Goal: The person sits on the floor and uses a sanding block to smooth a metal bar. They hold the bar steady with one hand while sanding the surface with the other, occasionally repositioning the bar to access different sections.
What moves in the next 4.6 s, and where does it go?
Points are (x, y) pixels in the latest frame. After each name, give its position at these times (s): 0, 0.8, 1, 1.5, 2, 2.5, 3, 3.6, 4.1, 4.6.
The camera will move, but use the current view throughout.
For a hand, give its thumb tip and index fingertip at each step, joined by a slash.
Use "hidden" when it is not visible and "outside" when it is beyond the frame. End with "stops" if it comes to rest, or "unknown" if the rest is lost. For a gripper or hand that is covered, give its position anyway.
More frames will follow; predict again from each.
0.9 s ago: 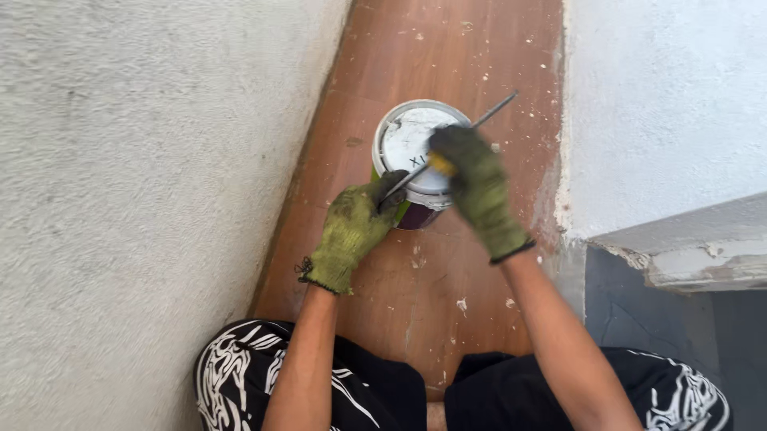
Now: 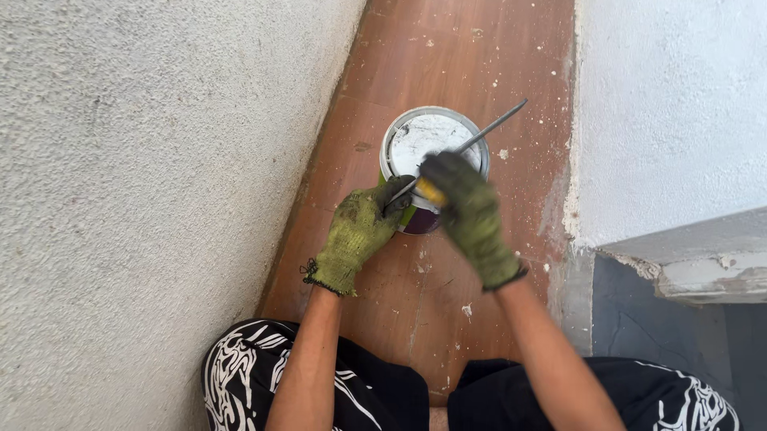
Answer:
yellow sanding block: (436, 187) (426, 193) (485, 154) (447, 179) (449, 167) (485, 139) (483, 139) (426, 196) (426, 195) (437, 178)
right hand: (451, 193)/(425, 169) (436, 200)/(416, 177) (487, 160)/(475, 132) (462, 181)/(434, 163) (461, 164)/(435, 150) (484, 142)/(467, 122) (487, 146)/(470, 120) (445, 181)/(418, 171) (439, 196)/(418, 174) (445, 173)/(424, 158)

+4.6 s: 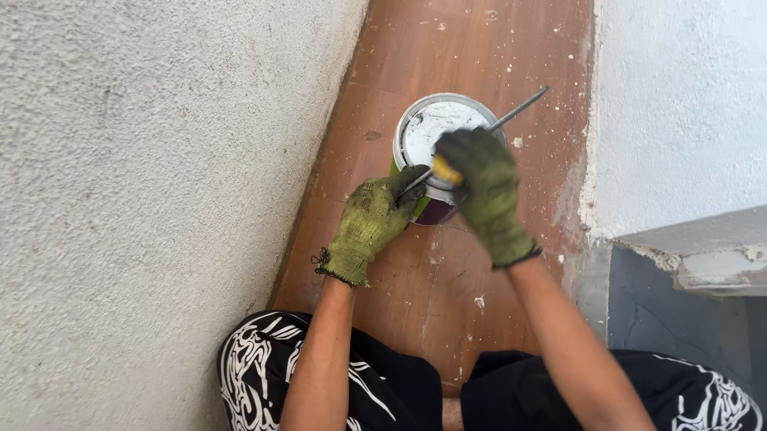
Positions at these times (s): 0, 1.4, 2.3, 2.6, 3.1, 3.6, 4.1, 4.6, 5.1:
yellow sanding block: (453, 166) (485, 134) (483, 141) (431, 181) (452, 163) (485, 129) (519, 119) (486, 133) (448, 169)
right hand: (461, 161)/(440, 145) (486, 129)/(469, 111) (483, 143)/(464, 121) (449, 178)/(423, 161) (468, 163)/(442, 142) (491, 124)/(474, 105) (522, 119)/(508, 92) (494, 140)/(475, 113) (459, 166)/(438, 150)

